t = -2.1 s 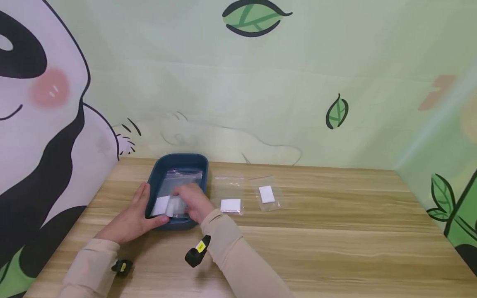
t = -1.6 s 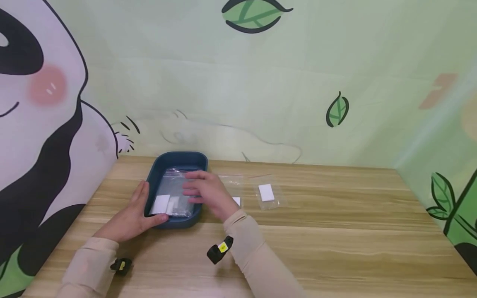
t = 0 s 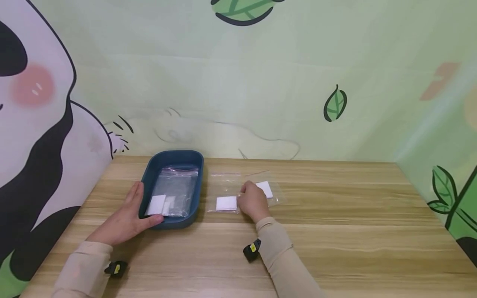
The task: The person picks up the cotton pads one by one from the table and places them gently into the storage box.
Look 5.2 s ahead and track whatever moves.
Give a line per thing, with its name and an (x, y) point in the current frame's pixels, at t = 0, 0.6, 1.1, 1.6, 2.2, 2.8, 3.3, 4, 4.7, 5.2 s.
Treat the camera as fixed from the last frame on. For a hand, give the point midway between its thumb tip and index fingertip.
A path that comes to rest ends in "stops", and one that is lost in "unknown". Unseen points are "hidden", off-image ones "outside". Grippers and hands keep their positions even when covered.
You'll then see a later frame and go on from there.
clear zip bag with white cotton pad: (225, 195) (225, 195) (226, 192) (225, 191) (225, 188) (225, 177) (218, 173) (195, 179) (171, 184) (166, 186)
right hand: (239, 193) (239, 197) (235, 189) (233, 187) (234, 184) (234, 176) (227, 174) (204, 179) (182, 179) (176, 179)

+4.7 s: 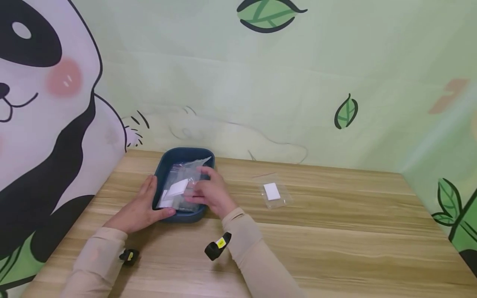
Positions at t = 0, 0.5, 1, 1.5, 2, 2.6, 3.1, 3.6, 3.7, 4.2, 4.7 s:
clear zip bag with white cotton pad: (184, 180) (178, 182) (176, 184) (175, 186) (179, 189) stops
clear zip bag with white cotton pad: (271, 190) (271, 190) (271, 190) (271, 190) (271, 190) (271, 190) (271, 190) (271, 190) (270, 190) (272, 188) (274, 168)
right hand: (195, 175) (189, 175) (184, 177) (184, 178) (190, 177) (220, 174) (256, 176) (277, 183) (278, 186) (276, 191) (276, 169)

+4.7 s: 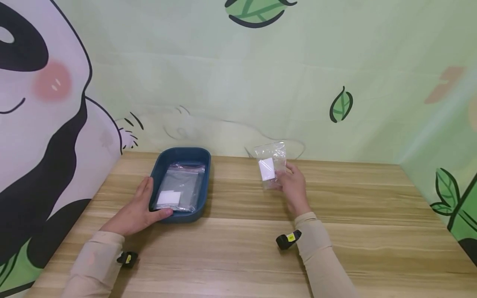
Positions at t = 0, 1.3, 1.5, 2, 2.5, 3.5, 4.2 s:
clear zip bag with white cotton pad: (271, 165) (235, 149) (217, 154) (184, 165) (173, 174) (169, 184) (172, 188)
right hand: (272, 166) (235, 154) (219, 158) (190, 168) (178, 175) (167, 186) (174, 185)

